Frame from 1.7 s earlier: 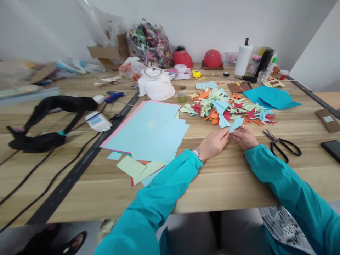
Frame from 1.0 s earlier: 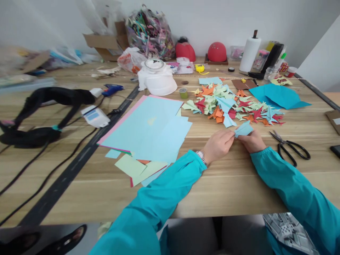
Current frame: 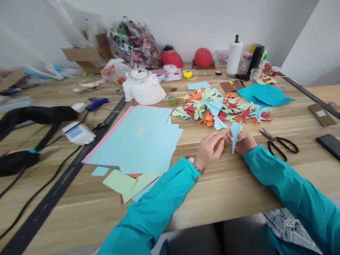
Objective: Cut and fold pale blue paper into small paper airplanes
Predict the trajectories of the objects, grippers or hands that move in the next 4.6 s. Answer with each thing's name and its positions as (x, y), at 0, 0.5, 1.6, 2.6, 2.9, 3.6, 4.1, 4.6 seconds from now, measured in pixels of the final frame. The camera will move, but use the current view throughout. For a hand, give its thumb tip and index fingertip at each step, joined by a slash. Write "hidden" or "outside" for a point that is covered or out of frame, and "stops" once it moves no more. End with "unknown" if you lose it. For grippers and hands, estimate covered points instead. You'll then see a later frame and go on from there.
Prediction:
pale blue paper airplane: (235, 133) (230, 141) (224, 146) (225, 147) (224, 145) (235, 134) (235, 131) (233, 129)
left hand: (224, 142)/(227, 138) (225, 137)/(220, 141) (223, 137)/(225, 142) (226, 140)/(225, 143) (222, 133)/(226, 137) (230, 144)/(224, 144) (232, 144)/(224, 145) (226, 137)/(224, 131)
right hand: (236, 141)/(235, 136) (236, 147)/(226, 141) (230, 152)/(221, 146) (230, 152)/(214, 141) (231, 151)/(220, 144) (231, 139)/(231, 139) (227, 137)/(227, 133) (228, 135)/(229, 130)

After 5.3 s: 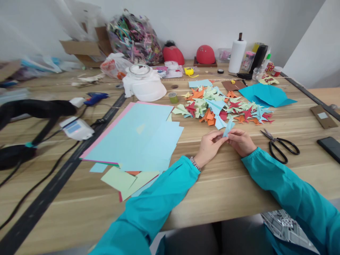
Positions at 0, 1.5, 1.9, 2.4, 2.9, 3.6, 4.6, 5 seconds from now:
pale blue paper airplane: (229, 129) (238, 129) (239, 127) (240, 126) (239, 126) (239, 126) (234, 128) (227, 124)
left hand: (228, 138)/(227, 135) (229, 140)/(227, 144) (230, 140)/(224, 147) (228, 140)/(227, 144) (228, 139)/(228, 144) (227, 140)/(226, 147) (229, 140)/(225, 144) (225, 135)/(223, 141)
right hand: (227, 135)/(229, 134) (225, 136)/(228, 138) (229, 131)/(229, 136) (230, 129)/(229, 134) (229, 129)/(229, 136) (230, 128)/(231, 133) (227, 132)/(229, 140) (228, 131)/(229, 134)

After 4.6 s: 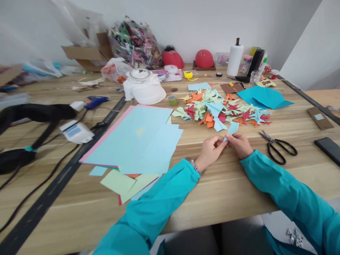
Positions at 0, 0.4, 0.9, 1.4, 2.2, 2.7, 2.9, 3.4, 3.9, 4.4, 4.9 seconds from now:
pale blue paper airplane: (232, 130) (225, 126) (228, 129) (230, 131) (230, 131) (231, 131) (236, 130) (240, 130) (232, 132) (236, 130) (217, 103)
left hand: (228, 141)/(224, 146) (224, 137)/(222, 143) (224, 139)/(225, 141) (222, 139)/(225, 137) (223, 138)/(225, 138) (223, 140)/(226, 140) (221, 137)/(224, 136) (218, 135)/(220, 132) (224, 139)/(225, 136) (209, 133)/(209, 128) (210, 135)/(213, 133)
right hand: (225, 134)/(228, 142) (227, 133)/(228, 135) (225, 135)/(228, 136) (225, 137)/(229, 134) (225, 137)/(228, 134) (224, 139)/(228, 134) (234, 136)/(235, 133) (240, 137)/(240, 134) (229, 137)/(230, 134) (234, 130)/(235, 129) (212, 100)/(219, 102)

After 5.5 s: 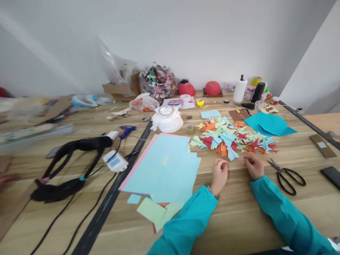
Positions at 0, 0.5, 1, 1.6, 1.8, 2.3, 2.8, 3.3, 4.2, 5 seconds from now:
small pale blue paper sheet: (185, 176) (185, 176) (201, 173) (223, 169) (245, 173) (238, 173) (237, 173) (241, 185) (233, 169) (234, 172)
left hand: (226, 164)/(229, 164) (206, 161)/(203, 156) unknown
right hand: (245, 157)/(245, 156) (245, 154)/(243, 154) (244, 154)/(242, 153) (244, 156)/(241, 156) (253, 154)/(243, 155) (246, 164)/(244, 166) (243, 164)/(243, 165) (241, 169)/(243, 170) unknown

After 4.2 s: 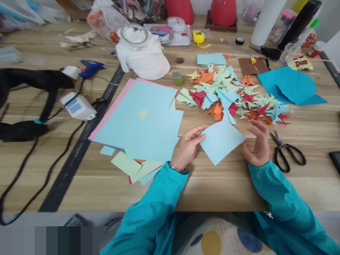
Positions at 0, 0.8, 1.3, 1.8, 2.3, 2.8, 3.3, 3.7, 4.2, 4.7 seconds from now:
left hand: (207, 135)/(209, 127) (218, 158)/(217, 150) (215, 145)/(217, 138) (226, 163)/(222, 146) stops

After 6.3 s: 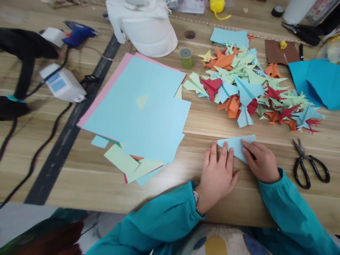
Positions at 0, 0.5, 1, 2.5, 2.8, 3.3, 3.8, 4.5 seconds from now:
left hand: (239, 171)/(233, 149) (239, 170)/(233, 150) (239, 170)/(233, 150) (236, 163)/(227, 145) (238, 166)/(228, 146) (238, 170)/(231, 147) (237, 169)/(230, 147) (236, 169)/(232, 149)
right hand: (244, 150)/(240, 142) (243, 150)/(240, 141) (243, 150)/(241, 141) (241, 150)/(240, 141) (240, 148)/(239, 139) (238, 149)/(238, 138) (235, 152)/(239, 138) (236, 155)/(240, 141)

